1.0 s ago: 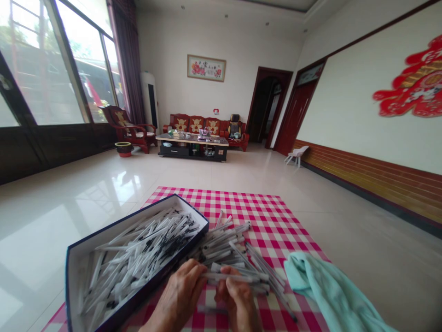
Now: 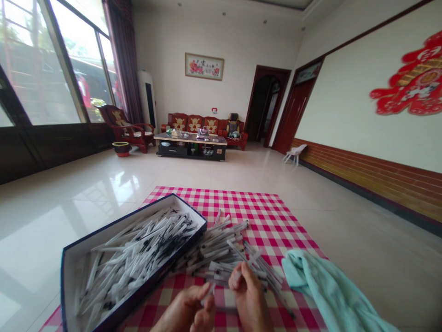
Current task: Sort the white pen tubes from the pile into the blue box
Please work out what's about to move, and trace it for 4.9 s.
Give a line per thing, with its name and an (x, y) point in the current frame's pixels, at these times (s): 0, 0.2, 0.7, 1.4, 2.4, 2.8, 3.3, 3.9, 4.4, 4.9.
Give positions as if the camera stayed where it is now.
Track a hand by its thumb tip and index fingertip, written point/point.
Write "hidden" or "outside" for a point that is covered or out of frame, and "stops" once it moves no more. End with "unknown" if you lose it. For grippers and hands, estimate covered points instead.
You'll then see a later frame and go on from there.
white pen tube: (213, 288) (213, 280) (230, 275) (211, 275) (227, 276) (231, 273) (232, 275) (219, 286) (224, 276) (236, 275)
left hand: (214, 285)/(211, 308) (213, 278)/(214, 296) (214, 284)/(218, 289) (195, 289)/(203, 287) (209, 284)/(213, 286) (209, 286)/(213, 286) (211, 287)/(212, 299) (205, 270)/(208, 268) (200, 266)/(202, 262) (210, 281)/(213, 288)
right hand: (241, 265)/(235, 275) (242, 264)/(234, 271) (222, 279)/(215, 272) (231, 273)/(221, 267) (221, 276)/(216, 271) (226, 271)/(220, 276) (223, 274)/(219, 282) (215, 292)/(212, 311) (223, 282)/(214, 267) (226, 272)/(219, 275)

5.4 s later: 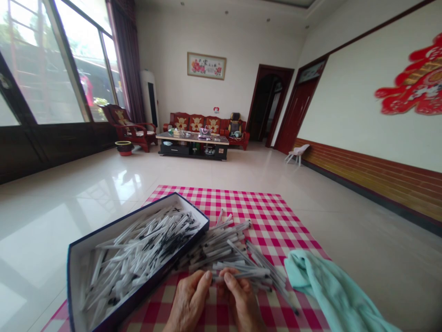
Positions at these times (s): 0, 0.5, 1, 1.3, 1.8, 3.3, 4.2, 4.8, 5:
left hand: (210, 272)/(209, 293) (209, 273)/(206, 293) (209, 274)/(207, 293) (209, 275)/(208, 290) (210, 276)/(208, 293) (207, 270)/(199, 293) (178, 252)/(180, 240) (210, 278)/(214, 283) (202, 272)/(206, 279)
right hand: (227, 273)/(223, 275) (226, 275)/(222, 276) (226, 274)/(222, 276) (225, 275)/(221, 276) (225, 276)/(222, 278) (227, 275)/(223, 277) (231, 270)/(229, 269) (229, 273)/(226, 273) (232, 271)/(230, 268)

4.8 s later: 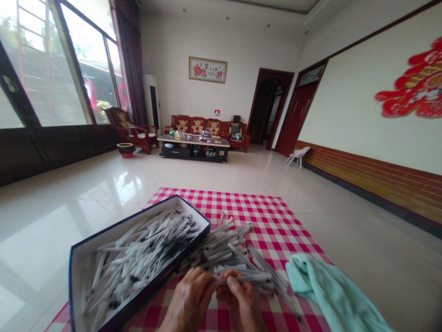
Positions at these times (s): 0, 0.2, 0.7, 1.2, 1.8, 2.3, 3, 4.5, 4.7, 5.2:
white pen tube: (243, 279) (244, 277) (243, 278) (218, 275) (230, 274) (236, 275) (235, 276) (237, 275) (236, 276) (164, 245)
left hand: (211, 281)/(215, 286) (203, 275)/(207, 283) (146, 243)/(146, 241) (197, 268)/(203, 252) (204, 280)/(210, 278) (214, 286)/(215, 295) (219, 287)/(219, 296) (218, 278)/(218, 294) (222, 287)/(226, 295) (166, 249)/(167, 247)
right hand: (230, 276)/(227, 276) (233, 274)/(231, 272) (231, 275)/(227, 275) (216, 294)/(208, 289) (229, 284)/(221, 268) (226, 277)/(222, 279) (227, 276)/(224, 289) (232, 275)/(227, 286) (225, 283)/(219, 280) (223, 284)/(215, 277)

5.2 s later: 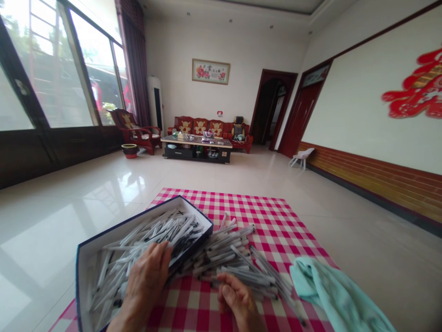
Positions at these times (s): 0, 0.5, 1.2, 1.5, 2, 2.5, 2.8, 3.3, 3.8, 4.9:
white pen tube: hidden hidden (263, 261) (262, 261) (230, 291) (234, 267) (244, 281) stops
left hand: (170, 249)/(170, 247) (194, 263)/(198, 259) (212, 288)/(217, 286) (214, 289)/(219, 288) (214, 277)/(220, 270) (210, 269)/(212, 269) (218, 283)/(220, 284) (217, 281)/(219, 287) (218, 283)/(220, 287) (216, 277)/(214, 294)
right hand: (226, 286)/(218, 279) (224, 288)/(216, 288) (275, 264)/(266, 259) (276, 265)/(265, 263) (242, 305)/(233, 296) (236, 279)/(232, 265) (228, 282)/(224, 279) (230, 277)/(225, 282) (229, 278)/(225, 280) (228, 280)/(225, 279)

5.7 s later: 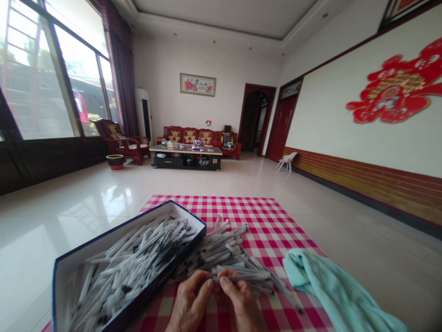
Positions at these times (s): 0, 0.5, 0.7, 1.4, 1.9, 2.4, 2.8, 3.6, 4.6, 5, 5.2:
white pen tube: (239, 278) (238, 278) (239, 277) (240, 277) (239, 277) (246, 274) (242, 276) (211, 287) (218, 272) (223, 262) (228, 269)
left hand: (213, 279)/(213, 288) (210, 274)/(208, 298) (205, 272)/(205, 277) (190, 261)/(193, 254) (210, 280)/(212, 293) (185, 262)/(187, 270) (138, 246)/(139, 243) (198, 275)/(211, 264) (205, 285)/(211, 292) (210, 280)/(213, 286) (215, 290)/(220, 288)
right hand: (223, 277)/(220, 277) (225, 277)/(221, 276) (224, 277)/(222, 275) (223, 276)/(221, 275) (224, 277)/(221, 276) (233, 270)/(232, 266) (226, 275)/(225, 272) (215, 299)/(210, 320) (218, 290)/(208, 272) (217, 286)/(216, 271) (220, 283)/(213, 275)

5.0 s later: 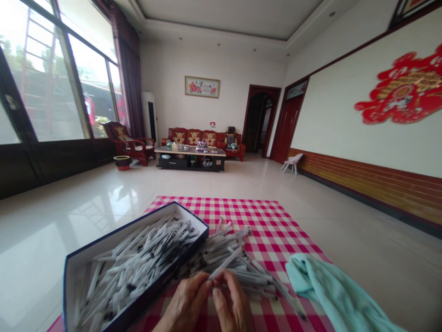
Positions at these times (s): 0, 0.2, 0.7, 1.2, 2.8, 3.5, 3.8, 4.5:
white pen tube: (224, 265) (230, 272) (233, 278) (232, 274) (236, 278) (220, 261) (151, 240) hidden
left hand: (211, 282)/(214, 289) (216, 292)/(222, 291) (213, 289)/(216, 296) (218, 287)/(215, 306) (234, 294)/(236, 305) (211, 277)/(213, 279) (155, 249)/(154, 246) (204, 287)/(211, 295)
right hand: (218, 288)/(217, 273) (221, 286)/(214, 278) (224, 278)/(219, 283) (225, 278)/(217, 284) (241, 269)/(229, 277) (235, 273)/(219, 274) (232, 273)/(219, 285) (246, 270)/(234, 275)

